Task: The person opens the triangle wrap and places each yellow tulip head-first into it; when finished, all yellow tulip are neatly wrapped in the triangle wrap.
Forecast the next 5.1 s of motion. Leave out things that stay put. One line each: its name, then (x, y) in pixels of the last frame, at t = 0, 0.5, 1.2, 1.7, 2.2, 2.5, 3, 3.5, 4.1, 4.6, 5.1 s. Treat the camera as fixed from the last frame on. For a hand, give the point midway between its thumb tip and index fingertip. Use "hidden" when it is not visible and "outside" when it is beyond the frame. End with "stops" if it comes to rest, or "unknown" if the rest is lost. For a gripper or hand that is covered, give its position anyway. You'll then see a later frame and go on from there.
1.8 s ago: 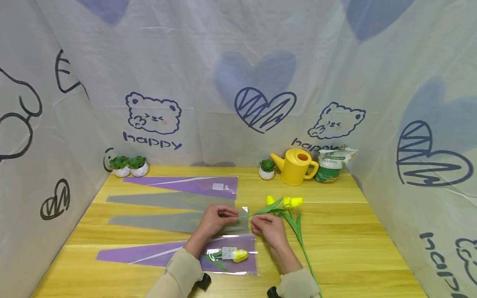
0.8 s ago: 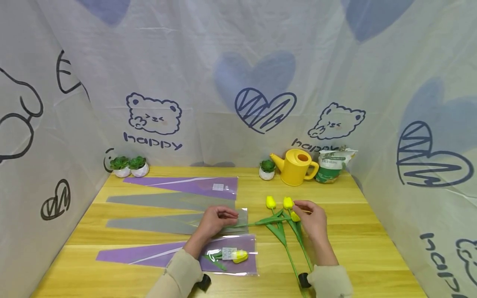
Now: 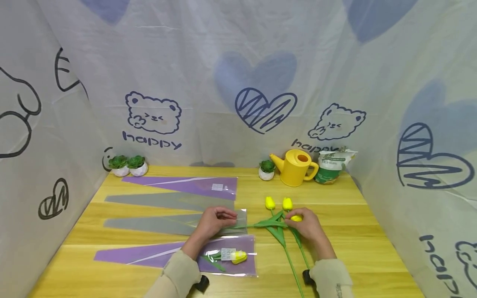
yellow tulip with green stem: (264, 223) (264, 224) (263, 218) (255, 218) (247, 217) (242, 216) (236, 218) (224, 219) (223, 220) (219, 219) (214, 218)
right hand: (282, 217) (282, 218) (280, 213) (270, 213) (262, 211) (257, 211) (249, 212) (244, 213) (251, 213) (248, 210) (245, 207)

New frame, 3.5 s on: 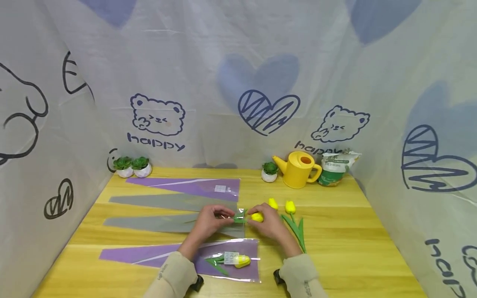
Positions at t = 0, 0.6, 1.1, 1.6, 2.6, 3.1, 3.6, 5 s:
yellow tulip with green stem: (227, 220) (226, 221) (222, 220) (216, 220) (212, 221) (210, 221) (209, 221) (206, 221)

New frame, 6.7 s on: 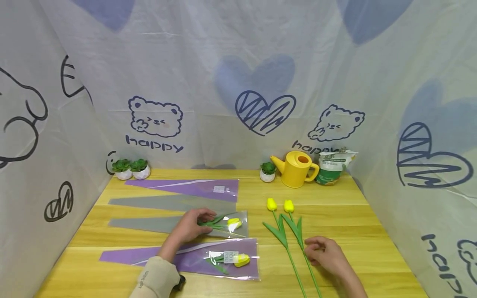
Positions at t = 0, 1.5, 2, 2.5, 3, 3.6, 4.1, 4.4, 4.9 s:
left hand: (214, 218) (214, 218) (214, 219) (214, 217) (216, 198) (223, 202) stops

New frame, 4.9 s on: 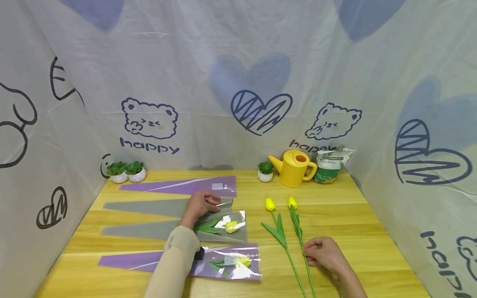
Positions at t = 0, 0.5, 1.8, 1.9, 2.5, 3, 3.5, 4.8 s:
yellow tulip with green stem: (301, 242) (301, 242) (301, 243) (301, 243) (309, 230) (305, 216) (300, 202) (282, 183)
right hand: (298, 246) (298, 246) (299, 246) (299, 246) (305, 231) (299, 218) (293, 204) (269, 184)

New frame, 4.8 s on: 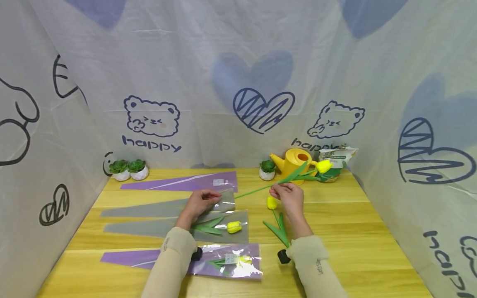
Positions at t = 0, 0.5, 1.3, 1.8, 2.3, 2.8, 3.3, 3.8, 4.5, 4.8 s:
yellow tulip with green stem: (284, 181) (277, 183) (254, 188) (251, 192) (249, 198) (248, 198) (249, 199) (249, 199) (247, 195) (243, 196)
right hand: (271, 182) (262, 184) (240, 191) (237, 194) (247, 196) (275, 181) (272, 189) (271, 193) (270, 188) (265, 189)

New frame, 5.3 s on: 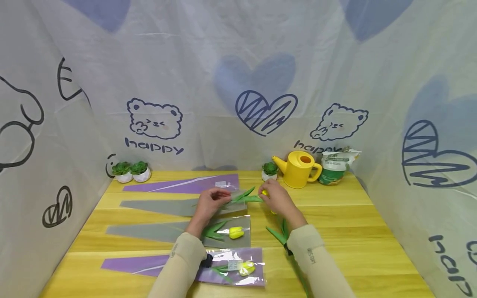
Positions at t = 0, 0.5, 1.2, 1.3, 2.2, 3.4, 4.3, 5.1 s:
yellow tulip with green stem: (235, 199) (227, 200) (225, 204) (225, 206) (226, 205) (220, 205) (215, 205) (213, 206)
right hand: (256, 193) (248, 195) (248, 197) (250, 198) (252, 196) (249, 198) (245, 199) (245, 200)

